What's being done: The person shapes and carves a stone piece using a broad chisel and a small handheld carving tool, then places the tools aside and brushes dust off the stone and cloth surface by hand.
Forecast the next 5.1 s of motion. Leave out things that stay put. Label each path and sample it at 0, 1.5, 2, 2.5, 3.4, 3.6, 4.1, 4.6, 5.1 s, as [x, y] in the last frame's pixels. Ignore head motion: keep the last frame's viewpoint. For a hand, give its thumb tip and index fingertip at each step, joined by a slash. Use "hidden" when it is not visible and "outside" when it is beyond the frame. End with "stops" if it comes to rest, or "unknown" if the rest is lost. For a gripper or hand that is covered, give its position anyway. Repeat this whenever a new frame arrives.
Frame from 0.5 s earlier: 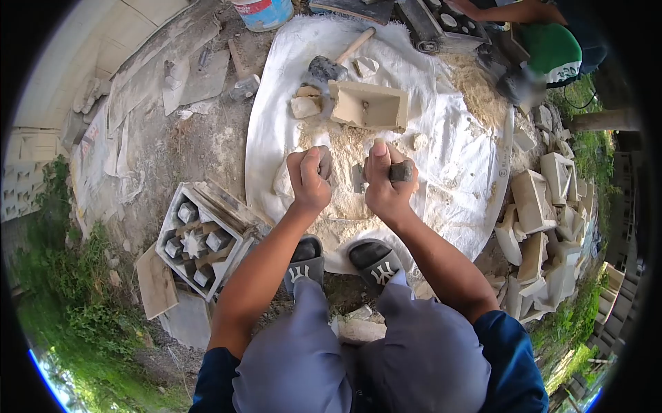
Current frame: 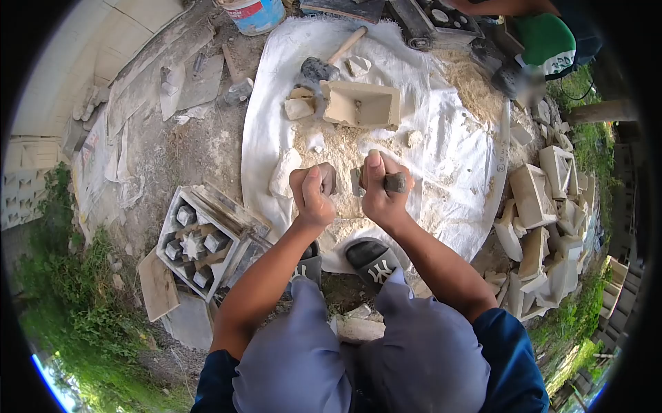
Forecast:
broad chisel with dark rusty shaft: [327, 179] [288, 193] [276, 145] [278, 152] stops
broad chisel with grey steel shaft: [388, 183] [360, 166] [401, 149] [399, 156] stops
trowel with wooden handle: hidden [366, 206] [366, 206] [366, 206] [357, 228] [346, 243] [348, 215] [369, 189] [372, 179]
white sack sheet: [374, 142] [374, 142] [374, 142] [374, 142] [374, 142] [374, 142] [374, 142] [367, 166] [368, 164]
left hand: [316, 177]/[322, 183] [240, 178]/[258, 202] [213, 132]/[222, 154] [212, 150]/[223, 151] [288, 234]/[285, 229] [292, 243]/[288, 238] [301, 259]/[298, 247] [294, 246]/[296, 240] [291, 237]/[293, 229]
right hand: [364, 153]/[365, 175] [366, 125]/[372, 155] [480, 146]/[469, 161] [455, 166]/[450, 158] [382, 223]/[361, 225] [366, 231]/[351, 233] [367, 203]/[354, 206] [391, 189]/[380, 183] [394, 184]/[382, 177]

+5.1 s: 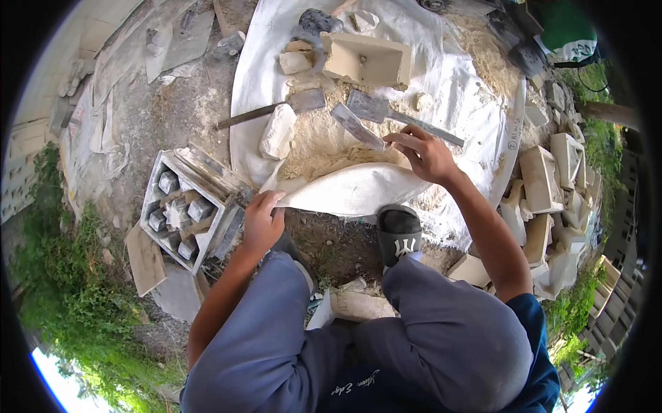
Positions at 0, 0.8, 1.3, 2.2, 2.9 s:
trowel with wooden handle: [376, 141] [410, 130] [407, 144] [403, 133] [399, 135]
left hand: [282, 204]/[285, 194] [314, 234]/[328, 217] [325, 247]/[328, 219] [363, 142]/[360, 132] [320, 133]/[317, 134]
right hand: [401, 148]/[388, 140] [431, 158]/[424, 141] [421, 173]/[413, 150] [411, 159]/[415, 138] [409, 164]/[408, 147]

